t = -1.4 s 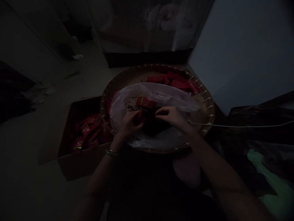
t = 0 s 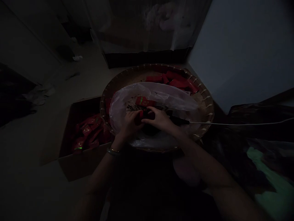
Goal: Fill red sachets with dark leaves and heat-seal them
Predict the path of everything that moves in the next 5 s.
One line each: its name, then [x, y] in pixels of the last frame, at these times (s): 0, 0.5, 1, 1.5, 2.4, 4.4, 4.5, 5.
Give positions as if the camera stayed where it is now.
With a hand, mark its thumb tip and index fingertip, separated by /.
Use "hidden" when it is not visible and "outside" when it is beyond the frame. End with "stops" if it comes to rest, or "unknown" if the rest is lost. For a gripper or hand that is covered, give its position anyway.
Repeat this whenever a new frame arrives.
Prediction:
red foil sachet: [140, 117] [144, 117] [143, 117] [144, 117] [144, 119] [151, 112] [147, 109] [136, 108]
left hand: [144, 122]/[143, 111] [145, 125]/[146, 121] [143, 119]/[142, 120] [140, 114]/[140, 116] [145, 128]/[145, 122] [150, 107]/[149, 111] [141, 105]/[141, 109] [125, 111]/[126, 112]
right hand: [145, 119]/[146, 109] [149, 113]/[148, 109] [153, 112]/[151, 110] [147, 117]/[149, 118] [149, 111]/[149, 110] unknown

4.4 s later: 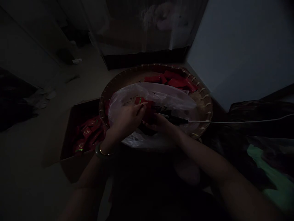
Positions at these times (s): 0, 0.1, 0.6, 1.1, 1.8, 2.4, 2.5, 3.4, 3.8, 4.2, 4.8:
red foil sachet: [148, 113] [144, 110] [133, 109] [145, 117] [147, 120] [145, 121] [143, 122] [143, 123] [143, 123] [143, 122] [146, 123]
left hand: [146, 108]/[146, 111] [138, 106]/[138, 109] [123, 112]/[123, 114] [136, 116]/[137, 115] [148, 125]/[143, 107] [146, 123]/[147, 122] [145, 122]/[146, 121] [147, 117]/[149, 118] stops

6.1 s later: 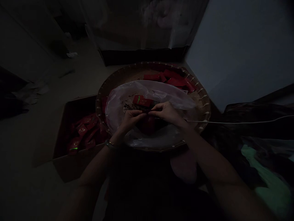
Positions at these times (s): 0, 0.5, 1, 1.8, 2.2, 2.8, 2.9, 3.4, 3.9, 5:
red foil sachet: [147, 122] [147, 116] [147, 119] [155, 122] [154, 121] [154, 121] [154, 122] [143, 116] [148, 120] hidden
left hand: [147, 115]/[146, 117] [149, 121]/[150, 119] [150, 127]/[149, 122] [154, 136]/[157, 129] [153, 135]/[157, 128] [153, 135]/[156, 128] [153, 136]/[157, 129] [142, 128]/[143, 122] [146, 134]/[149, 128] [135, 111]/[132, 103]
right hand: [149, 113]/[150, 113] [159, 118]/[157, 112] [164, 114]/[160, 109] [160, 114]/[158, 110] [161, 114]/[159, 110] [159, 114]/[158, 111] [159, 115]/[157, 111] [164, 120]/[162, 112] [146, 108]/[148, 113] unknown

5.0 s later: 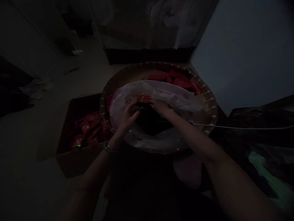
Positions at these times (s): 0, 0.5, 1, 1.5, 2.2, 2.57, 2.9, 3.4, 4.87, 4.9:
red foil sachet: hidden [149, 113] [150, 115] [149, 114] [151, 116] [148, 120] [148, 119] [141, 114] [137, 113] [137, 113]
left hand: [140, 112]/[138, 103] [148, 118]/[147, 115] [148, 119]/[147, 117] [146, 119]/[145, 116] [146, 119]/[145, 115] [136, 111]/[143, 110] [148, 124]/[145, 109] [141, 121]/[140, 111] [138, 118]/[135, 108] [138, 118]/[135, 108]

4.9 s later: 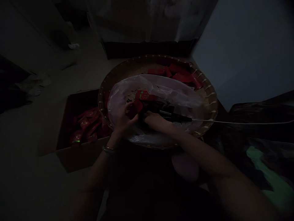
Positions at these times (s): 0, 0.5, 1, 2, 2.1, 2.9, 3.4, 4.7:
right hand: [147, 122]/[143, 123] [150, 116]/[144, 115] unknown

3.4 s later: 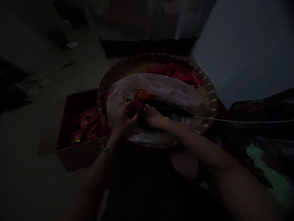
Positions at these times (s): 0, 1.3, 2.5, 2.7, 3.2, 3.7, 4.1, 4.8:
red foil sachet: [135, 108] [134, 108] [141, 114] [142, 116] [145, 118] stops
left hand: [136, 114]/[133, 102] [136, 114]/[133, 103] [141, 120]/[142, 104] [144, 121]/[147, 108] [141, 117]/[150, 110] [140, 117]/[149, 113] [142, 117]/[148, 113] [146, 120]/[147, 121]
right hand: [145, 121]/[139, 116] [153, 121]/[147, 119] [162, 106]/[153, 104] [162, 106]/[154, 105] [161, 107]/[153, 106] [161, 108]/[154, 107] [159, 110]/[153, 108] [155, 106]/[150, 106]

